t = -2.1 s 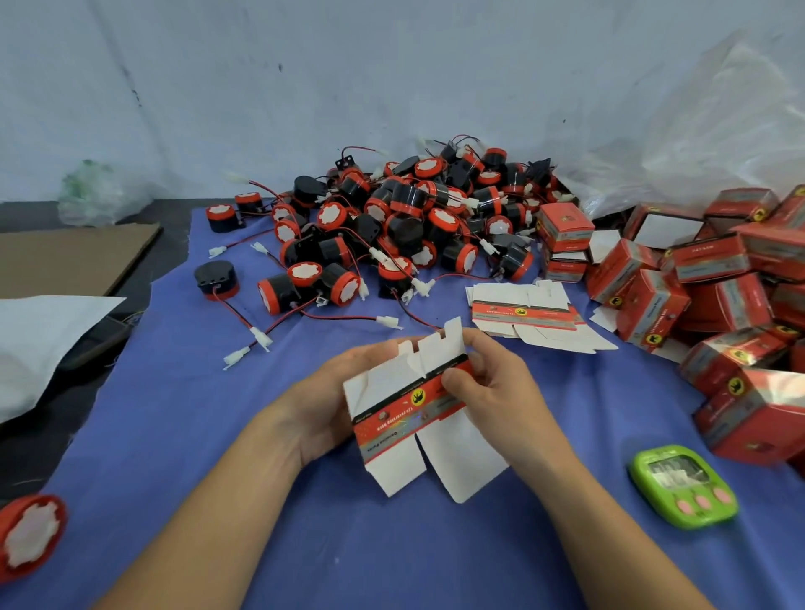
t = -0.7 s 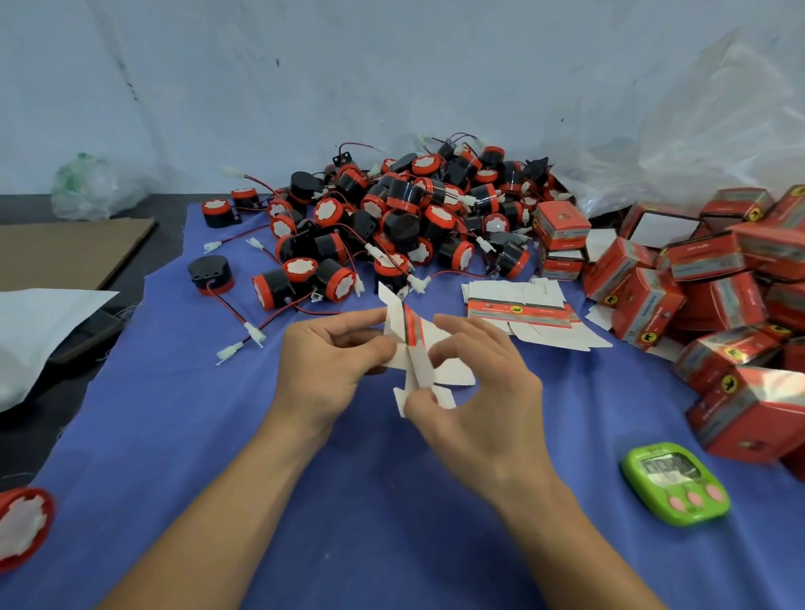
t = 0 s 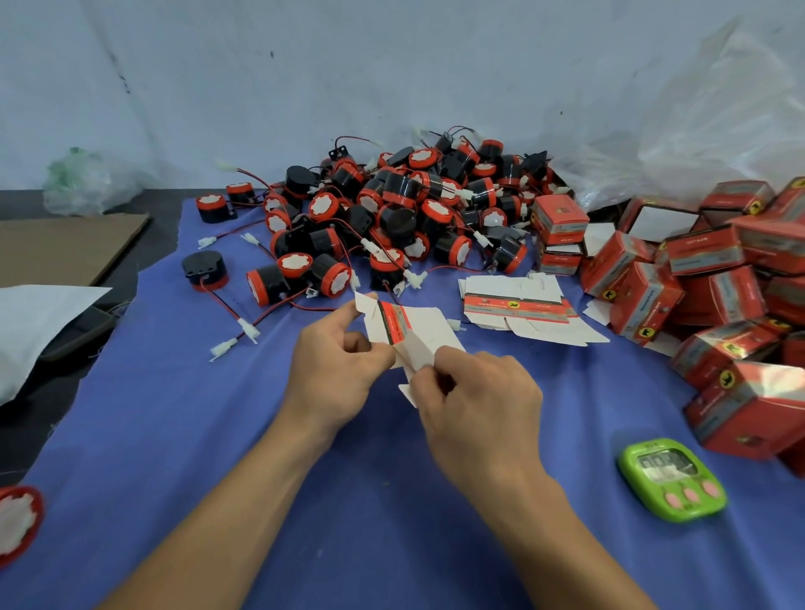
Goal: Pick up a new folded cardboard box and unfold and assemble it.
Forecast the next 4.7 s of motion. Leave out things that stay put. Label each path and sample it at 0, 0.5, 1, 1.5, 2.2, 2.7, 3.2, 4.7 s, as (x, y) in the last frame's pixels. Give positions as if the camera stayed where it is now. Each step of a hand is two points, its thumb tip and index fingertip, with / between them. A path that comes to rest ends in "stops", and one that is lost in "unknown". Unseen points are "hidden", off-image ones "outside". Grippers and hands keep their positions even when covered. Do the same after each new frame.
red and white cardboard box: (405, 340) (399, 340) (416, 350) (408, 347) (448, 367) (453, 387) (423, 345) (420, 368)
left hand: (391, 345)/(402, 311) (386, 348)/(386, 309) (415, 365)/(418, 367) (401, 360)/(393, 329) (398, 334)/(423, 329) (437, 362)/(471, 348) (406, 331)/(420, 319) (402, 343)/(442, 331)
right hand: (434, 367)/(446, 404) (422, 370)/(443, 399) (413, 387)/(410, 375) (435, 362)/(429, 316) (471, 365)/(453, 355) (454, 360)/(435, 357) (461, 315)/(429, 311) (442, 363)/(424, 337)

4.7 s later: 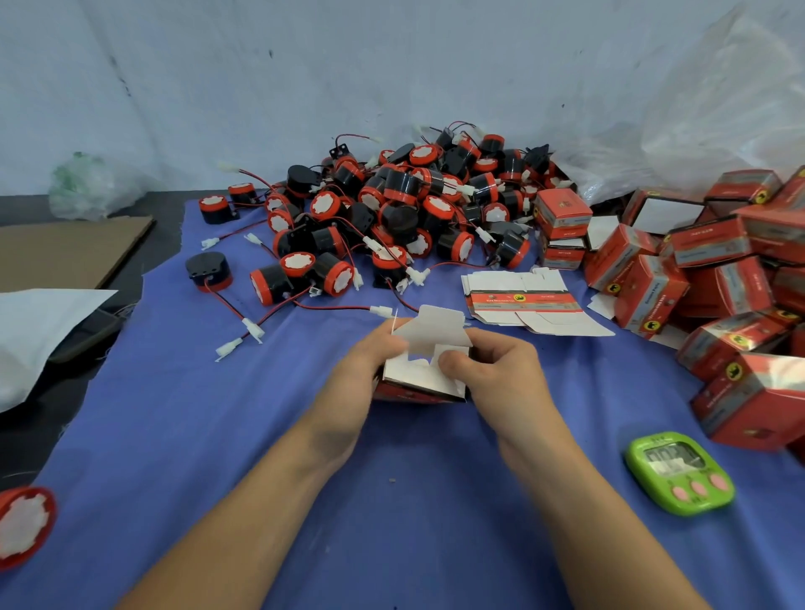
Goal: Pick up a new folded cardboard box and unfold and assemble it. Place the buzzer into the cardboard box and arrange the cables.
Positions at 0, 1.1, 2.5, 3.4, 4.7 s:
red and white cardboard box: (424, 365) (409, 380) (408, 378) (393, 363) (391, 349)
black and red wired buzzer: (513, 250) (513, 250) (513, 250) (513, 250) (499, 240)
left hand: (406, 340)/(445, 328) (390, 361)/(424, 355) (401, 367)/(429, 330) (363, 327)/(366, 298) (378, 326)/(378, 297)
right hand: (446, 360)/(427, 334) (434, 361)/(412, 347) (420, 363)/(410, 357) (404, 402)/(391, 362) (490, 264)/(507, 233)

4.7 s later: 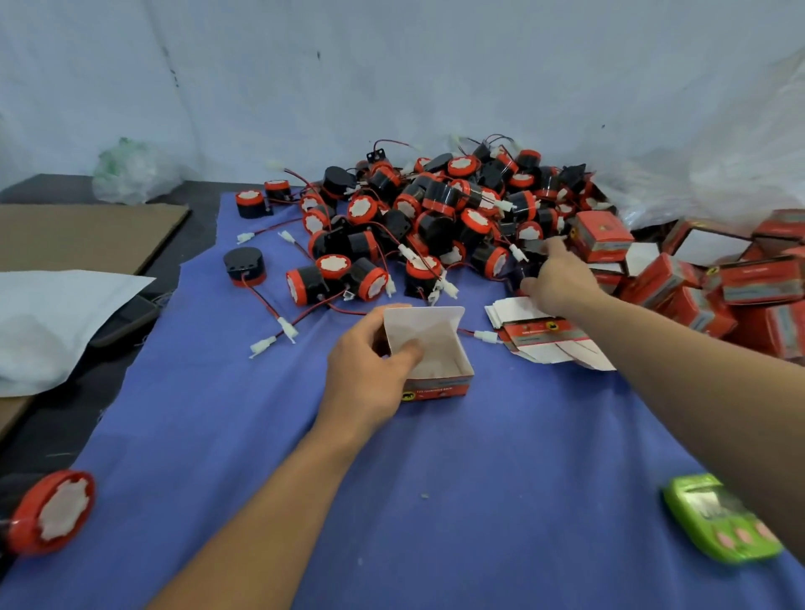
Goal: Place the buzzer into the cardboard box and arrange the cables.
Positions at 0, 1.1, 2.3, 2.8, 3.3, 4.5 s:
red and white cardboard box: (429, 362) (368, 347) (410, 350) (414, 349) (413, 352) (450, 368)
black and red wired buzzer: (536, 258) (516, 401) (559, 337) (561, 348) (574, 339) (500, 321)
left hand: (416, 338)/(422, 309) (325, 304)/(331, 331) (452, 370)/(435, 368) (452, 369)/(453, 317) (451, 388)/(445, 377) (444, 354)/(445, 340)
right hand: (525, 281)/(544, 252) (526, 342)/(490, 327) (534, 329)/(552, 311) (566, 331)/(551, 327) (552, 330)/(540, 323) (485, 361)/(505, 295)

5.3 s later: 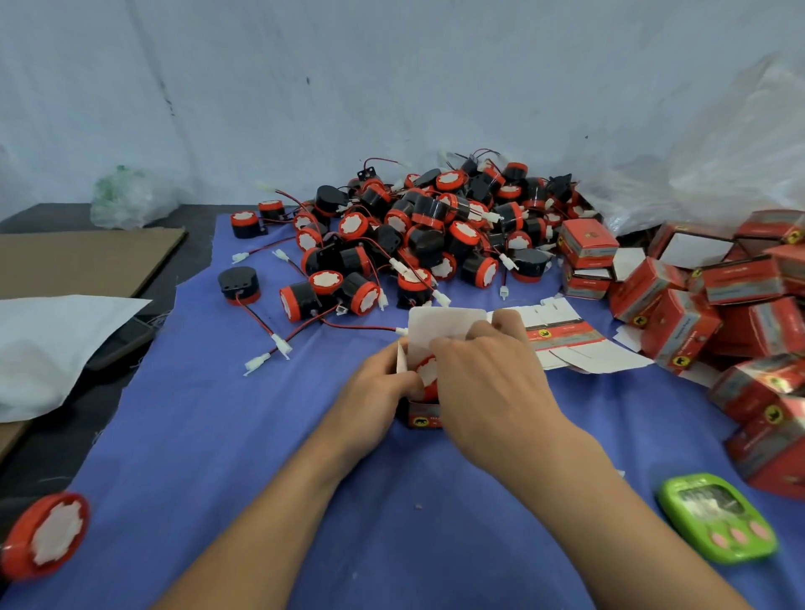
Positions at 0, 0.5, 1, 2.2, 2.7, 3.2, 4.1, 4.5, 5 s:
red and white cardboard box: (438, 381) (448, 382) (448, 379) (447, 385) (447, 384) (453, 386) (449, 402) (463, 398) (465, 401)
black and red wired buzzer: (430, 377) (440, 381) (437, 381) (442, 388) (439, 385) (440, 386) (443, 400) (447, 392) (451, 394)
left hand: (419, 397)/(444, 372) (434, 391)/(453, 358) (444, 390)/(433, 340) (446, 401)/(451, 362) (446, 398)/(452, 365) (446, 396)/(451, 362) (432, 356)/(428, 362) (423, 352)/(452, 364) (433, 345)/(448, 348)
right hand: (444, 378)/(439, 383) (473, 359)/(461, 364) (510, 397)/(512, 358) (473, 382)/(473, 388) (489, 374)/(475, 371) (514, 350)/(502, 330) (472, 408)/(445, 375) (490, 386)/(469, 366) (477, 360)/(474, 380)

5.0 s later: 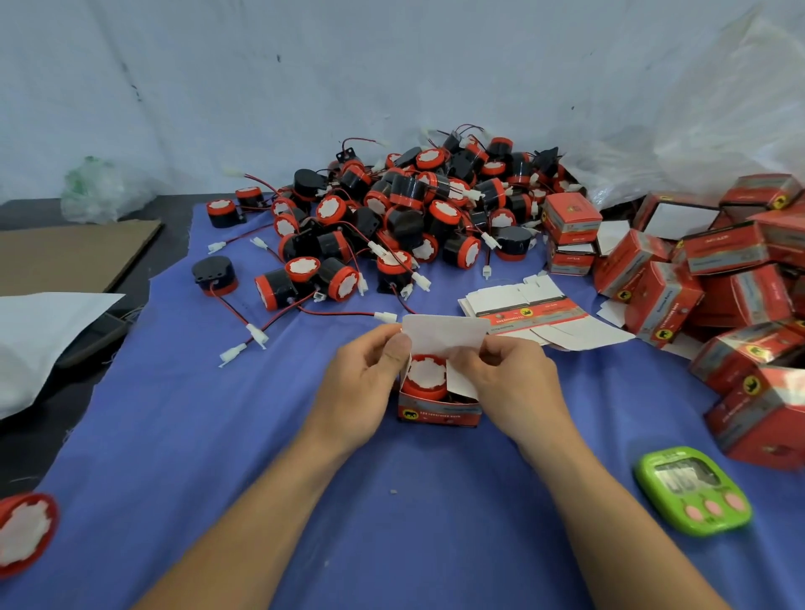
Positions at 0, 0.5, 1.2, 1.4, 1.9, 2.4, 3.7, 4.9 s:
left hand: (406, 328)/(424, 331) (421, 369)/(431, 334) (425, 407)/(433, 362) (426, 416)/(435, 363) (420, 393)/(436, 361) (419, 382)/(433, 353) (414, 393)/(434, 357) (440, 379)/(437, 358)
right hand: (453, 341)/(449, 362) (455, 358)/(434, 344) (460, 404)/(453, 377) (454, 412)/(453, 378) (457, 391)/(450, 373) (465, 377)/(453, 354) (474, 410)/(445, 348) (490, 424)/(432, 379)

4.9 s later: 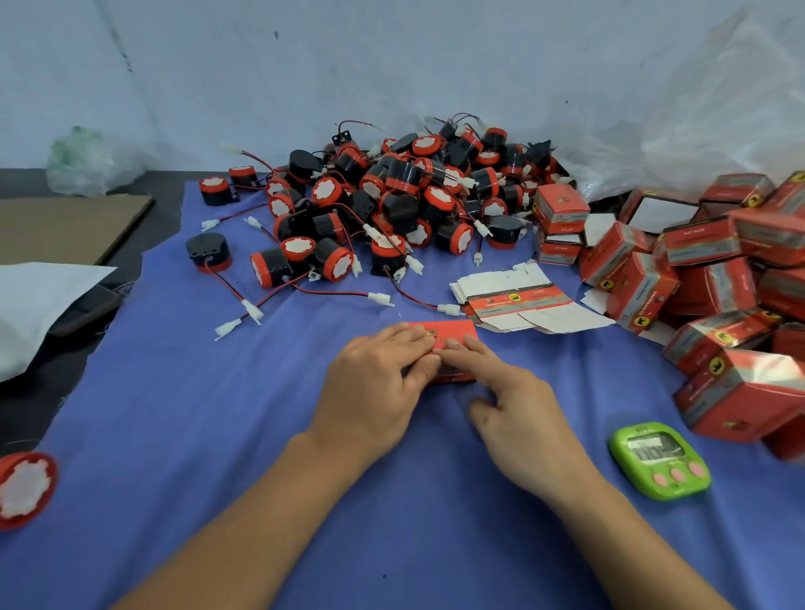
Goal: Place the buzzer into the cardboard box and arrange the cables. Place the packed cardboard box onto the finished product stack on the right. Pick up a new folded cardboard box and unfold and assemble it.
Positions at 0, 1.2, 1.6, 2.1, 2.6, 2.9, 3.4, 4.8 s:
red and white cardboard box: (443, 350) (445, 345) (453, 350) (664, 196) (670, 204) stops
flat red and white cardboard box: (518, 301) (518, 301) (518, 301) (518, 301) (520, 300) (518, 311) (549, 273) (404, 352)
left hand: (431, 355)/(429, 336) (445, 358)/(437, 304) (454, 363)/(444, 299) (508, 280)/(513, 269) (526, 315)/(544, 313) (516, 309)/(506, 280) (478, 291)/(461, 259) (406, 318)/(424, 318)
right hand: (478, 398)/(425, 354) (447, 378)/(450, 347) (448, 382)/(452, 340) (686, 200)/(623, 226) (536, 344)/(533, 319) (549, 318)/(556, 318) (603, 287)/(568, 275) (405, 357)/(414, 287)

